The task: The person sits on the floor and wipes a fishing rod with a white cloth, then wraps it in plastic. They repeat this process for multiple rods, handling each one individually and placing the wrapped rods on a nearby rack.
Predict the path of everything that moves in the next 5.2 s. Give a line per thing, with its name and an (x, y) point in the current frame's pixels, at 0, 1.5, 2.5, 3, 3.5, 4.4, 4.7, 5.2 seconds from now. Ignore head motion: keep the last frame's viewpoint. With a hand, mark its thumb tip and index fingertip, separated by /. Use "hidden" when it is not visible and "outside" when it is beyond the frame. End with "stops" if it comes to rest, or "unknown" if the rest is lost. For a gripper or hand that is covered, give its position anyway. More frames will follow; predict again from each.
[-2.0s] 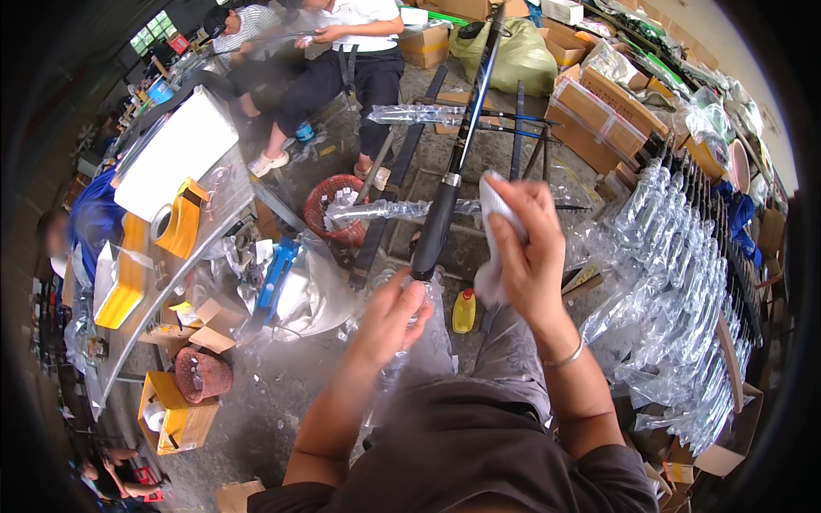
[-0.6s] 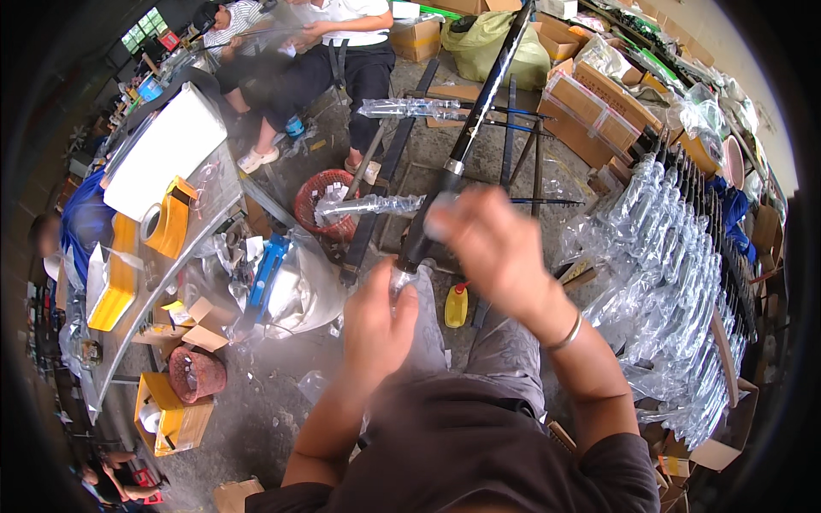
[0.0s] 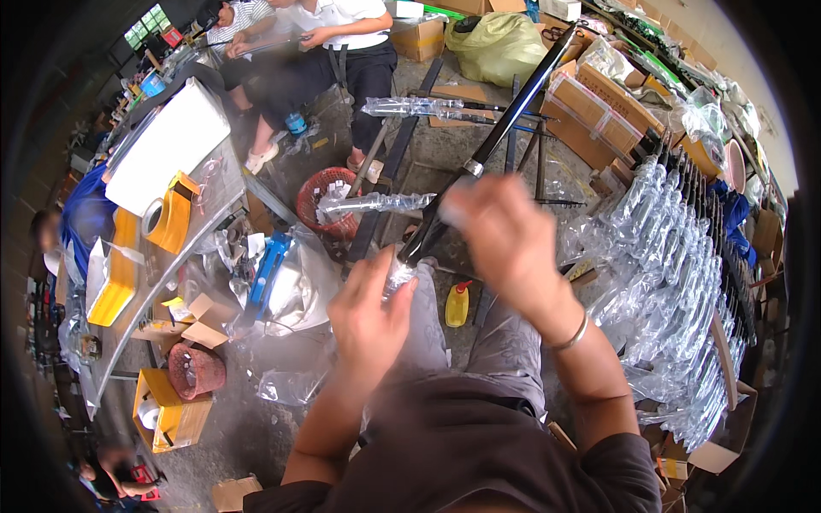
black and blue fishing rod with plastic-wrapped handle: (427, 228) (439, 218) (429, 222) (446, 251) (443, 243) (457, 272) (457, 275) (450, 253)
white cloth: (454, 206) (423, 265) (468, 247) (486, 272) (475, 274) (491, 279) (497, 281) (489, 279)
left hand: (409, 281)/(395, 249) (412, 291)/(407, 267) (393, 277)/(417, 270) (407, 297)/(438, 302) (419, 294)/(408, 265) (409, 313)/(451, 332) (413, 314)/(446, 324) (417, 302)/(416, 270)
right hand: (465, 244)/(450, 217) (449, 276)/(435, 254) (467, 233)/(461, 208) (483, 203)/(453, 201) (479, 210)/(459, 209) (521, 212)/(458, 195) (524, 232)/(461, 220) (501, 216)/(465, 219)

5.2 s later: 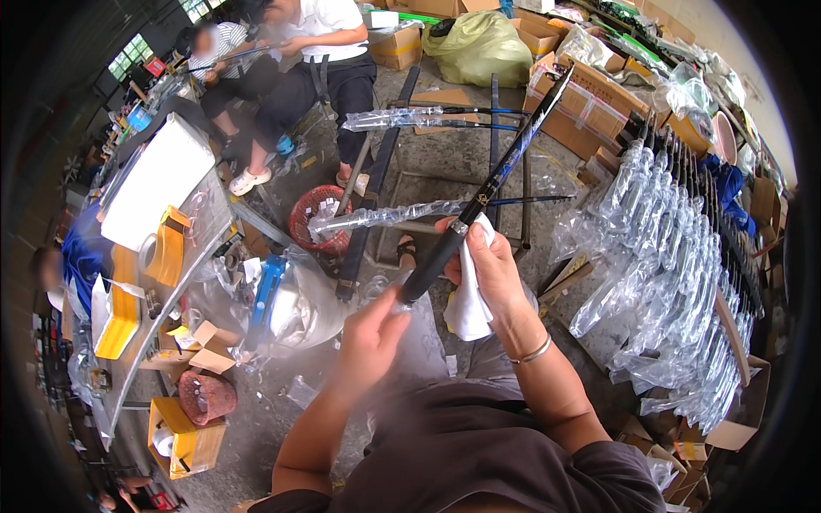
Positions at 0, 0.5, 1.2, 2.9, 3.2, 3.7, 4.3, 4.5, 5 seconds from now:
black and blue fishing rod with plastic-wrapped handle: (431, 265) (415, 251) (385, 244) (381, 249) (389, 255) (413, 280) (420, 287) (416, 289) (422, 291)
white cloth: (470, 289) (440, 284) (448, 276) (465, 285) (443, 218) (443, 194) (448, 197) (433, 235) (468, 161)
left hand: (403, 317)/(399, 286) (385, 294)/(375, 267) (374, 297)/(366, 271) (380, 302)/(363, 279) (383, 307)/(366, 283) (398, 339)/(397, 311) (389, 342)/(417, 334) (385, 339)/(415, 335) (402, 346)/(414, 335)
right hand: (475, 224)/(441, 231) (457, 230)/(438, 241) (471, 242)/(441, 229) (454, 265)/(450, 249) (448, 235)/(434, 202) (454, 211)/(428, 190) (454, 223)/(435, 196) (443, 242)/(420, 230) (481, 182)/(460, 157)

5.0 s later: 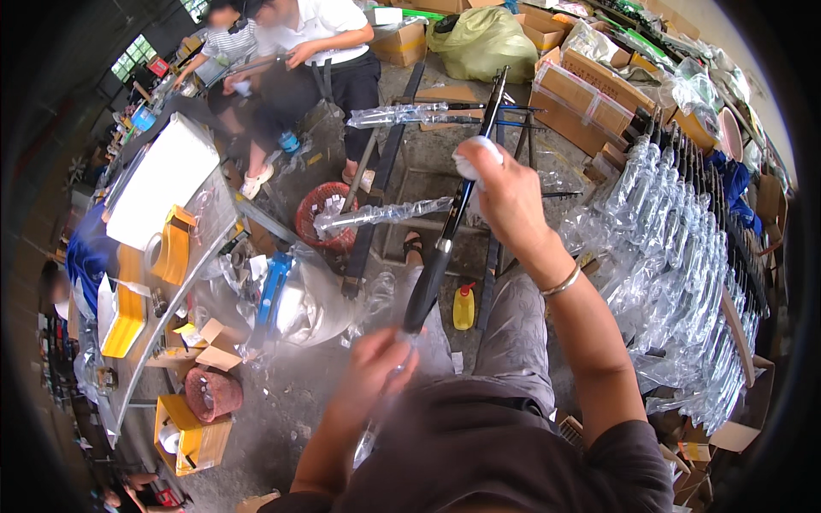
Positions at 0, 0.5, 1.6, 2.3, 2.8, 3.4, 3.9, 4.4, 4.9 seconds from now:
black and blue fishing rod with plastic-wrapped handle: (427, 289) (418, 251) (412, 241) (421, 243) (400, 246) (406, 271) (408, 257) (409, 262) (407, 256)
white cloth: (473, 158) (479, 237) (433, 263) (391, 306) (391, 304) (415, 241) (438, 245) (445, 248) (468, 259)
left hand: (406, 344)/(419, 332) (408, 311)/(398, 284) (393, 304)/(375, 276) (389, 308)/(376, 283) (390, 323)/(372, 293) (399, 323)/(388, 296) (387, 314)/(399, 291) (380, 316)/(411, 307) (382, 308)/(405, 300)
right hand: (486, 179)/(465, 154) (499, 208)/(484, 184) (429, 282)/(423, 238) (399, 319)/(391, 282) (397, 330)/(384, 289) (413, 270)/(404, 228) (426, 252)/(415, 211) (441, 237)/(420, 209) (474, 200)/(437, 211)

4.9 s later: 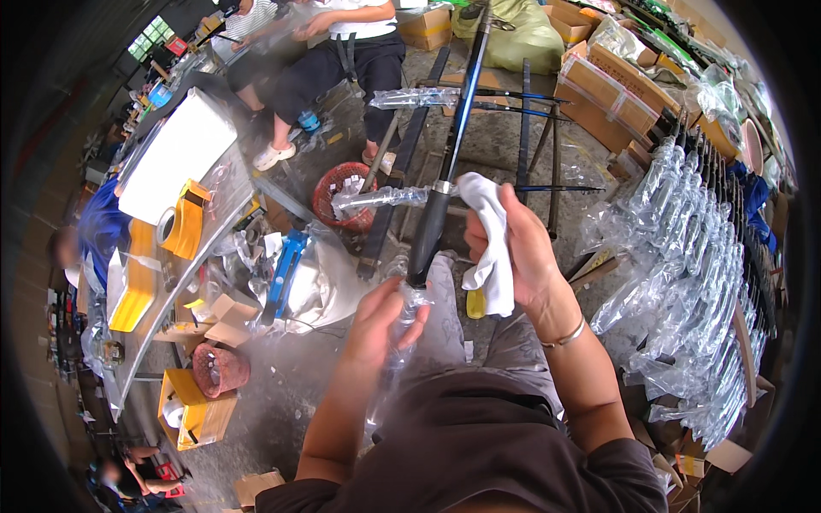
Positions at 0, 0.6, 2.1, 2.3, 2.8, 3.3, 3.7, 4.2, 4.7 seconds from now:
black and blue fishing rod with plastic-wrapped handle: (428, 239) (432, 215) (434, 211) (394, 176) (370, 103) (432, 99) (444, 104) (443, 104) (437, 109)
white cloth: (491, 246) (443, 304) (423, 239) (466, 307) (495, 290) (507, 333) (511, 341) stops
left hand: (399, 291)/(423, 284) (419, 278)/(412, 255) (406, 279)/(392, 258) (393, 232)/(375, 215) (395, 140)/(385, 140) (444, 129)/(444, 130) (455, 137)/(456, 137) (456, 140)/(453, 141) (451, 144)/(445, 143)
right hand: (502, 186)/(463, 194) (432, 259)/(421, 254) (426, 274)/(422, 241) (457, 277)/(443, 270) (476, 281)/(478, 274) (478, 299)/(469, 298) (486, 305)/(473, 300) (481, 305)/(471, 302) (473, 321)/(472, 307)

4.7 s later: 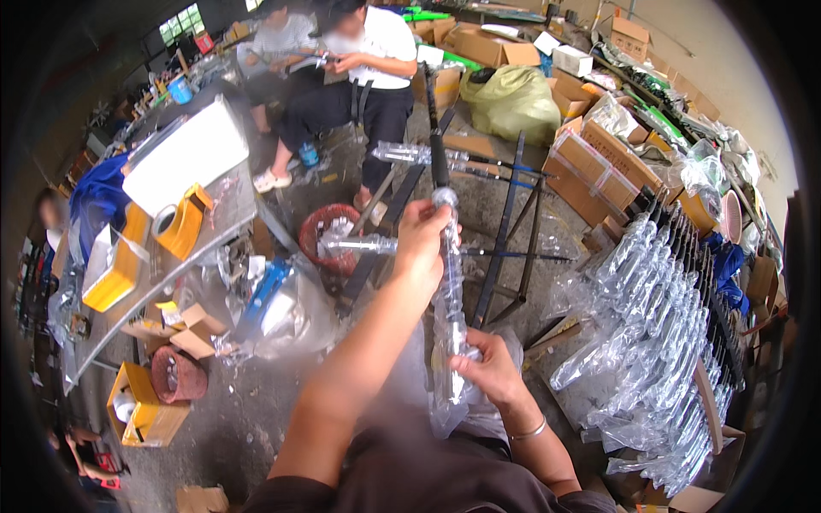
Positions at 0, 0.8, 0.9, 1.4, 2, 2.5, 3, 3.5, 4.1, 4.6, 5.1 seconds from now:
black and blue fishing rod with plastic-wrapped handle: (440, 173) (724, 301) (731, 315) (715, 318) (714, 315) (711, 311) (713, 317) hidden hidden hidden hidden
white cloth: (472, 385) hidden hidden hidden hidden hidden (663, 443) (611, 432) (549, 422) (539, 423) (459, 338)
black and blue fishing rod with plastic-wrapped handle: (472, 251) (472, 251) (472, 251) (472, 251) (472, 251) (472, 251) (472, 251) (472, 251) (472, 251) (447, 250) (461, 174)
left hand: (446, 205)/(441, 203) (455, 276)/(460, 266) (407, 291)/(416, 287) (342, 334)/(345, 333) (361, 340)/(359, 339) (360, 344)/(359, 344) (358, 343)/(357, 344) (375, 340)/(381, 339) (451, 279)/(453, 258) (451, 259)/(465, 246) (462, 214)/(457, 196)
right hand: (445, 362)/(444, 351) (655, 409)/(656, 407) (675, 406)/(673, 411) (689, 376)/(682, 386) (684, 371)/(677, 380) (683, 369)/(676, 373) (687, 405)/(680, 407) (619, 398)/(612, 402) (546, 394)/(544, 398) (530, 401)/(531, 404) (441, 347)/(450, 317)

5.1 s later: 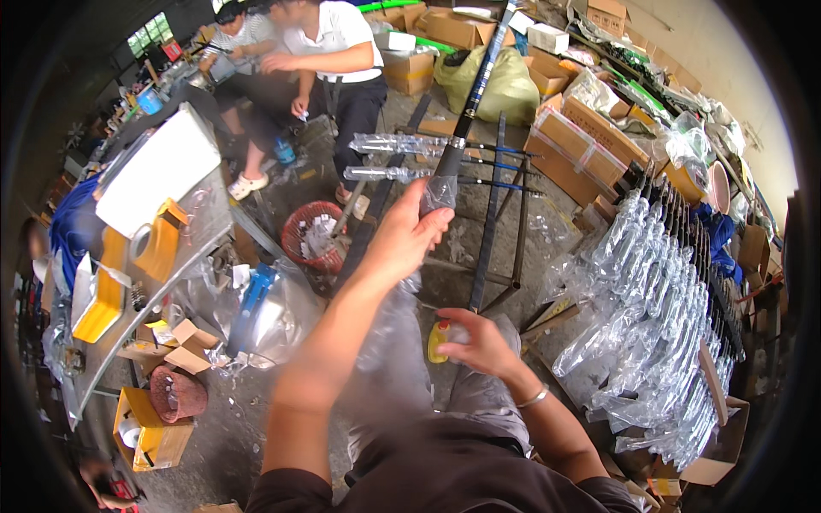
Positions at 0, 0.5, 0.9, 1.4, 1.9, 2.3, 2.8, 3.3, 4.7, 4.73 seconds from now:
white cloth: (455, 337) (450, 328) (461, 331) (472, 334) (493, 323) (502, 293) (491, 324) (472, 284) (462, 306) (467, 294)
black and blue fishing rod with plastic-wrapped handle: (446, 169) (473, 166) (453, 172) (427, 193) (428, 207) (417, 214) (421, 241) (438, 241) (453, 257) (455, 251)
left hand: (450, 210)/(442, 190) (467, 294)/(466, 272) (461, 225)/(470, 220) (426, 254)/(442, 265) (422, 271)/(436, 279) (408, 279)/(429, 292) (406, 304)/(431, 319) (427, 308)/(444, 322) (434, 330)/(450, 341) (435, 329)/(451, 341)
right hand: (438, 348)/(444, 316) (425, 331)/(439, 315) (428, 332)/(439, 317) (466, 339)/(477, 306) (504, 300)/(505, 288) (505, 260)/(502, 251) (496, 276)/(501, 269) (460, 279)/(466, 266) (460, 301)/(461, 287) (461, 297)/(463, 282)

